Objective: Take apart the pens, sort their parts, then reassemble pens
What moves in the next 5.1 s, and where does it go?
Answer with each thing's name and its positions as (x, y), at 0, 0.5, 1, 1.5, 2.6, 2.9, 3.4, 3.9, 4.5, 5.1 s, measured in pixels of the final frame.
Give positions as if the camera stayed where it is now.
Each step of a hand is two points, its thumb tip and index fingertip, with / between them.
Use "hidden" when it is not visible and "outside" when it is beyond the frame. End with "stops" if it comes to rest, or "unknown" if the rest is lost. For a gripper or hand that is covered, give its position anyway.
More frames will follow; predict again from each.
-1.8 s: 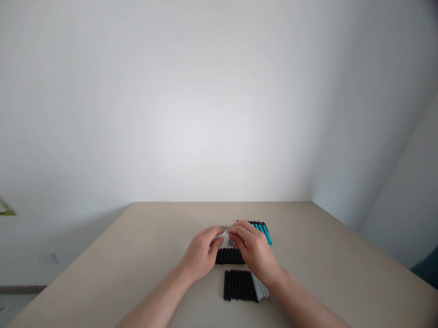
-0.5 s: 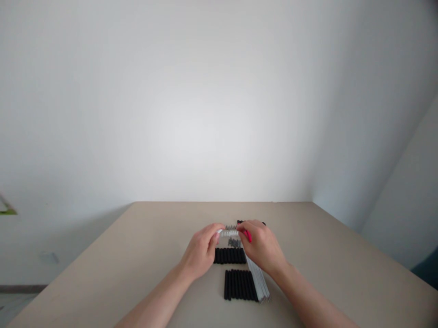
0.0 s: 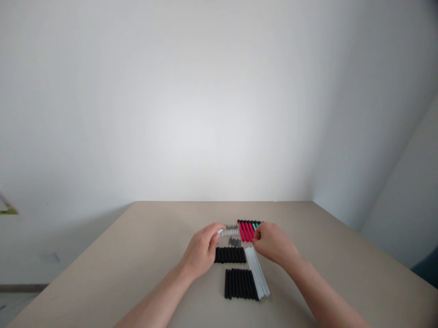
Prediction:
white pen barrel with black clicker: (218, 232) (219, 233) (221, 236) (220, 236) (216, 237) (217, 241) (218, 244) (216, 240) (208, 234) (209, 234)
thin white ink refill: (261, 273) (261, 273) (262, 273) hidden (240, 231) (233, 236) (228, 239) (230, 233) (220, 223) (221, 222)
black pen front tube: (227, 284) (227, 284) (227, 284) (227, 284) (227, 284) (227, 284) (227, 284) (227, 284) (228, 282) (228, 241)
left hand: (219, 233)/(226, 232) (220, 234)/(227, 232) (225, 236)/(231, 234) (222, 236)/(228, 237) (222, 237)/(226, 241) (225, 240)/(228, 244) (227, 243)/(230, 245) (224, 236)/(228, 242) (216, 227)/(218, 231) (216, 228)/(219, 232)
right hand: (259, 240)/(256, 244) (266, 250)/(260, 249) (265, 249)/(260, 248) unknown

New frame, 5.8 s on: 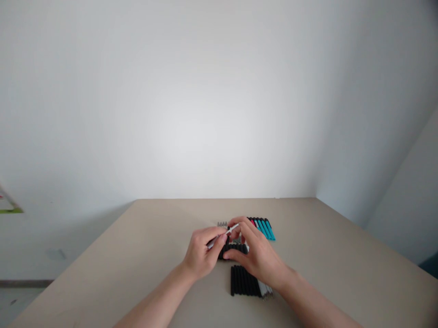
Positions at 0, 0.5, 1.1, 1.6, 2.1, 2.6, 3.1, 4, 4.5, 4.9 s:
black pen front tube: (228, 238) (227, 239) (245, 218) (245, 218) (244, 220) (239, 230) (234, 235) stops
right hand: (227, 252)/(234, 242) (230, 250)/(229, 242) (244, 223)/(246, 215) (245, 223)/(245, 215) (242, 225)/(241, 219) (237, 231)/(235, 232) (241, 236)/(226, 234) (242, 235)/(229, 233) (238, 235)/(229, 232) (242, 232)/(233, 227)

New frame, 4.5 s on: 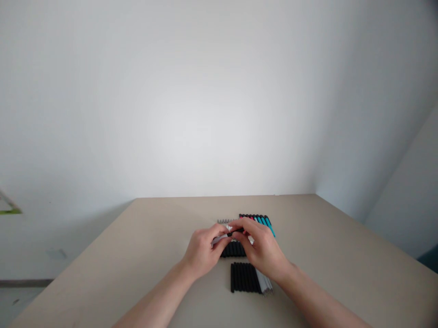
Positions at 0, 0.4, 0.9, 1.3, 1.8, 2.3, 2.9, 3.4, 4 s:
left hand: (228, 239)/(230, 235) (227, 238)/(226, 238) (227, 239)/(226, 239) (228, 239)/(227, 240) (228, 239)/(227, 240) (228, 240)/(227, 242) stops
right hand: (238, 232)/(229, 230) (242, 229)/(233, 224) (242, 229)/(233, 231) (239, 231)/(232, 231) (237, 232)/(239, 241) (237, 231)/(245, 245) (236, 231)/(246, 247) (235, 233)/(251, 248) (236, 232)/(249, 245)

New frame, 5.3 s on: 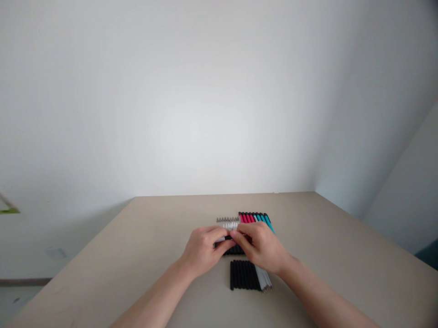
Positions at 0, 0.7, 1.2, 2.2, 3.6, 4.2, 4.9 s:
white pen barrel with black clicker: (220, 240) (215, 235) (212, 232) (212, 234) (215, 235) (215, 236) (219, 235)
black pen front tube: (228, 237) (226, 228) (225, 223) (225, 224) (227, 229) stops
black rubber pen grip: hidden hidden (246, 247) (239, 223) (239, 222) (241, 222) (239, 228)
left hand: (232, 240)/(229, 245) (233, 240)/(229, 250) (222, 228)/(222, 236) (223, 229)/(224, 234) (227, 232)/(228, 237) (225, 233)/(228, 237) (226, 235)/(227, 233)
right hand: (234, 233)/(243, 247) (233, 234)/(244, 250) (251, 235)/(242, 222) (243, 231)/(237, 210) (238, 224)/(237, 222) (237, 224)/(238, 222) (240, 229)/(234, 231)

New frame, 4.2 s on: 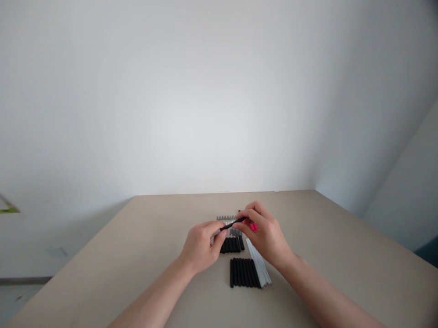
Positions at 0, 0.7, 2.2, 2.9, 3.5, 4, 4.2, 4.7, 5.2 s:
black rubber pen grip: (240, 220) (239, 226) (231, 237) (232, 234) (223, 222) stops
left hand: (225, 231)/(227, 235) (226, 233)/(227, 231) (229, 241)/(232, 240) (231, 236)/(229, 245) (223, 225)/(224, 227) (219, 221)/(217, 234) stops
right hand: (237, 221)/(237, 220) (240, 227)/(233, 229) (238, 231)/(245, 245) (236, 232)/(241, 243) (246, 216)/(242, 222) (244, 220)/(236, 219) (243, 221)/(236, 220) (242, 219)/(235, 219) (243, 219)/(236, 212)

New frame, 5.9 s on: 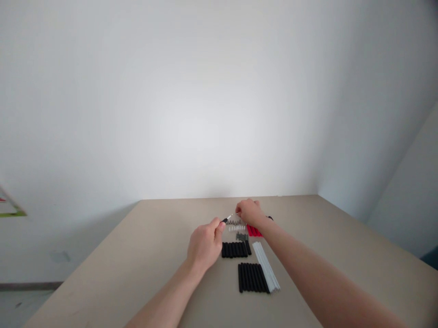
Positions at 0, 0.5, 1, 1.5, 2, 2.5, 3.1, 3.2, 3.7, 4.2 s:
white pen barrel with black clicker: hidden hidden hidden (223, 237) (223, 230) (222, 223) (217, 222) (218, 223) stops
thin white ink refill: (229, 218) (227, 217) (239, 228) hidden hidden hidden hidden hidden hidden hidden
black rubber pen grip: (224, 221) (223, 221) (234, 230) (234, 231) (235, 236) (240, 226) (235, 228) stops
silver pen tip cone: (238, 215) (239, 222) (247, 223) (241, 229) hidden hidden hidden hidden hidden hidden
left hand: (221, 224)/(220, 236) (220, 225)/(218, 237) (231, 233)/(225, 246) (232, 234)/(230, 244) (236, 237)/(235, 238) (207, 212)/(218, 219) (205, 214)/(212, 218) (205, 214)/(212, 218) (214, 216)/(219, 220) (223, 221)/(221, 226)
right hand: (241, 213)/(238, 215) (246, 222)/(239, 223) (248, 221)/(247, 222) (242, 230)/(239, 231) (242, 235)/(240, 243) (247, 226)/(247, 241) (244, 231)/(239, 230) (244, 230)/(242, 235) (241, 232)/(241, 249) (243, 231)/(251, 250)

